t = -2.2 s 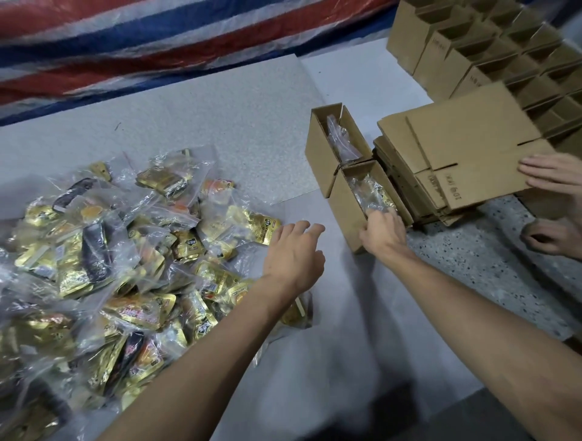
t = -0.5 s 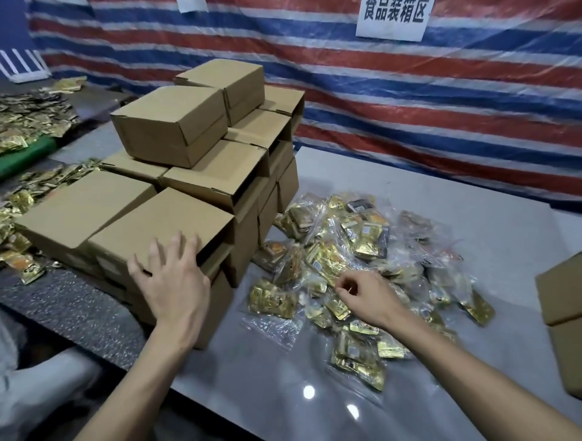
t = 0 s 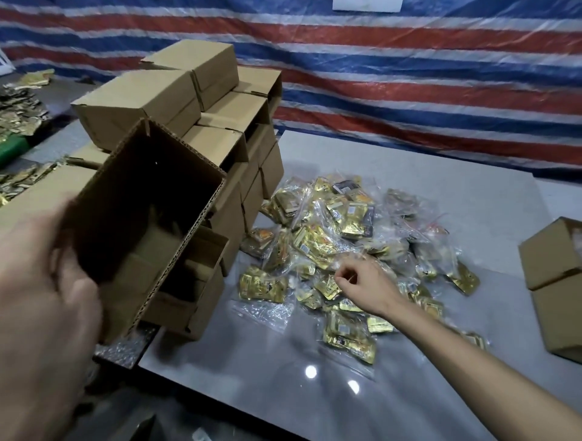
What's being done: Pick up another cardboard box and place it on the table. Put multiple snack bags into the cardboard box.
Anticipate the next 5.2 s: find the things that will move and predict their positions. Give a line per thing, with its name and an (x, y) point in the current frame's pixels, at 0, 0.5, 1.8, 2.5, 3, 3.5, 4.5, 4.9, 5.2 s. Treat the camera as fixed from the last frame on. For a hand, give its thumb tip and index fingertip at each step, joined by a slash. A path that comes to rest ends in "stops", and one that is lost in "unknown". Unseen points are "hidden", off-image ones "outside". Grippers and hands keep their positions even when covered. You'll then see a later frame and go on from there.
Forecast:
open cardboard box: (193, 256) (266, 290) (371, 407) (366, 392) (359, 394) (361, 400) (366, 388) stops
clear bag of gold snack packets: (348, 336) (348, 336) (348, 336) (371, 330) (401, 338) (413, 376) (369, 375) (376, 378) (376, 388)
right hand: (339, 280)/(335, 285) (354, 287)/(357, 306) (426, 420)/(416, 404) (407, 384)/(405, 385) (398, 368)/(395, 372) (399, 377)/(393, 380) (404, 371)/(403, 379) (398, 370)/(393, 370) (399, 369)/(397, 365)

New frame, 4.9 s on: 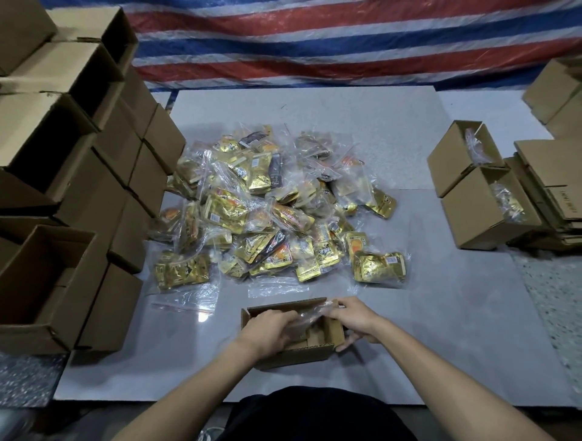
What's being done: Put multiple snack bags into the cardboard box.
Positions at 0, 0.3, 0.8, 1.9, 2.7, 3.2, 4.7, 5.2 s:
open cardboard box: (293, 335) (295, 334) (297, 337) (297, 324) (294, 328) stops
clear bag of gold snack packets: (303, 326) (307, 334) (306, 330) (295, 324) (300, 321) (299, 323) (293, 318) hidden
clear bag of gold snack packets: (380, 268) (380, 268) (380, 268) (380, 268) (379, 268) (370, 301) (293, 279) (297, 309)
left hand: (293, 335)/(302, 324) (287, 334)/(289, 329) (285, 329)/(290, 317) (320, 323)/(310, 328) (300, 323)/(301, 332) (297, 326)/(299, 335) (286, 266)/(299, 257) (289, 301)/(294, 303)
right hand: (322, 311)/(318, 312) (323, 309)/(323, 306) (330, 302)/(322, 305) (331, 299)/(330, 303) (381, 289)/(377, 288) (372, 288)/(383, 270) (310, 269)/(311, 266) (315, 289)/(308, 291)

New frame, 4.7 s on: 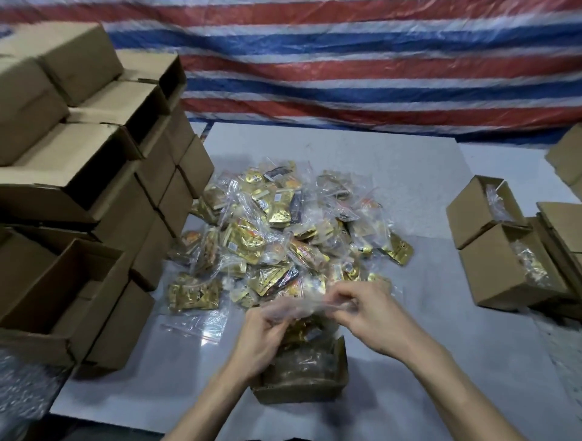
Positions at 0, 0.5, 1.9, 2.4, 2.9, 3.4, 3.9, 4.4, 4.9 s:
open cardboard box: (300, 373) (300, 373) (300, 373) (300, 373) (300, 373) (300, 373) (300, 373) (300, 373) (312, 371)
clear bag of gold snack packets: (305, 323) (304, 354) (302, 366) (298, 378) (297, 378) (300, 359) (307, 372) (301, 372) (313, 369)
left hand: (299, 309)/(314, 303) (298, 344)/(303, 347) (283, 371)/(289, 363) (296, 385)/(285, 384) (289, 386)/(284, 382) (296, 370)/(288, 384) (304, 426)/(293, 390) (295, 403)/(293, 387) (293, 391)/(298, 391)
right hand: (324, 315)/(325, 314) (326, 336)/(318, 337) (313, 370)/(309, 371) (304, 374)/(314, 385) (304, 370)/(313, 385) (302, 365)/(312, 388) (300, 383)/(309, 398) (304, 391)/(310, 397) (328, 424)/(333, 409)

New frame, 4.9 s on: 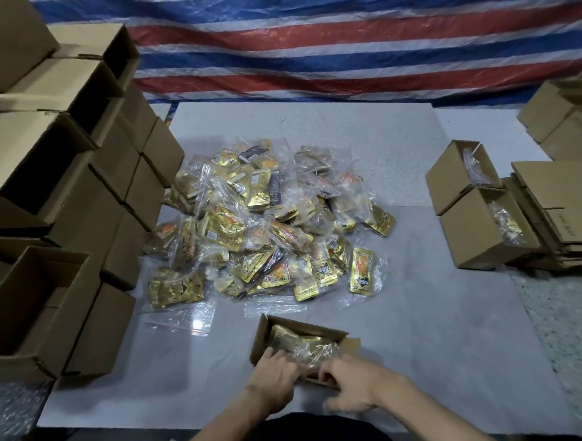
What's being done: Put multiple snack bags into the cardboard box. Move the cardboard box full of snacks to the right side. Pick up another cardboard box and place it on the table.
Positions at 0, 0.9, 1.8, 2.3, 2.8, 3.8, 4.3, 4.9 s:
open cardboard box: (303, 351) (434, 332) (516, 289) (526, 282) (522, 281) hidden hidden hidden
open cardboard box: (41, 311) hidden hidden hidden hidden (44, 317) (51, 303) (81, 300)
clear bag of gold snack packets: (305, 348) (428, 325) (516, 283) (522, 277) (516, 265) hidden hidden hidden
left hand: (287, 371)/(291, 370) (382, 321)/(391, 305) (414, 264)/(424, 253) (386, 264)/(393, 259) (353, 262)/(357, 255) (74, 274)/(51, 262) (50, 322)/(40, 325) (78, 354)/(69, 349)
right hand: (323, 399)/(326, 383) (440, 370)/(445, 369) (505, 321)/(509, 320) (519, 319)/(519, 317) (485, 290)/(519, 280) (256, 260)/(258, 270) (263, 266)/(263, 276) (262, 269)/(262, 278)

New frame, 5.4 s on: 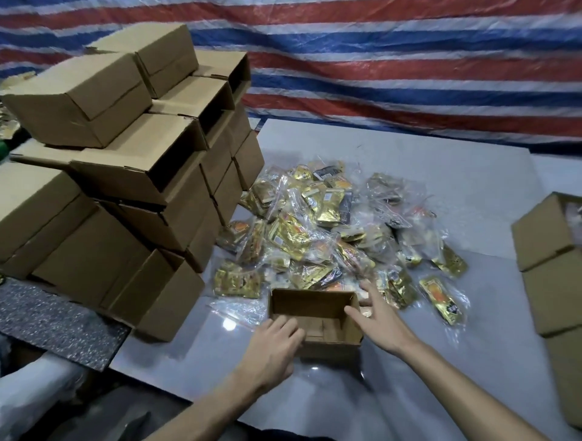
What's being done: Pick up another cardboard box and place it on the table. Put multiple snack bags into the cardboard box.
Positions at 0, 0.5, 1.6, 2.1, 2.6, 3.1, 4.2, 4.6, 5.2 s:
open cardboard box: (315, 323) (340, 367) (333, 367) (333, 367) (334, 366) (335, 367) (344, 375) (336, 369) (333, 368)
clear bag of gold snack packets: (291, 235) (291, 235) (291, 235) (292, 233) (296, 245) (336, 264) (344, 361) (338, 363) (339, 367)
left hand: (285, 370)/(293, 355) (323, 381)/(319, 377) (333, 259)/(325, 266) (317, 261)/(313, 260) (297, 209)/(297, 219) (319, 236)/(330, 235) (339, 340)/(338, 341) (339, 366)/(345, 369) (341, 365)/(336, 364)
right hand: (343, 306)/(357, 282) (381, 364)/(371, 349) (373, 363)/(368, 351) (371, 361)/(368, 351) (373, 364)/(369, 356) (366, 353)/(369, 351) (370, 356)/(370, 355) (359, 351)/(369, 356) (363, 372)/(368, 354)

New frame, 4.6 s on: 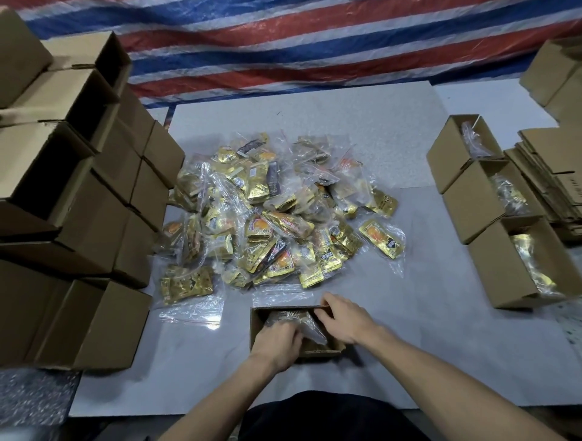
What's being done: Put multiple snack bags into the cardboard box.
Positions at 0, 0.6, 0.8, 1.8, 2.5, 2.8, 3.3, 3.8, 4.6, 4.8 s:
clear bag of gold snack packets: (287, 202) (287, 202) (287, 202) (301, 196) (290, 197) (291, 209) (295, 253) (305, 302) (302, 326) (306, 330)
left hand: (299, 330)/(306, 330) (302, 328)/(299, 328) (307, 321)/(301, 334) (301, 200)/(296, 188) (267, 189)/(266, 189) (283, 186)/(277, 196) (279, 218)/(285, 222) (298, 279)/(298, 286) (305, 310)/(302, 321) (315, 337)/(309, 336)
right hand: (314, 309)/(325, 311) (323, 327)/(324, 309) (329, 326)/(325, 309) (325, 326)/(324, 311) (324, 324)/(322, 310) (324, 324)/(323, 311) (323, 317)/(324, 308) (330, 307)/(326, 301) stops

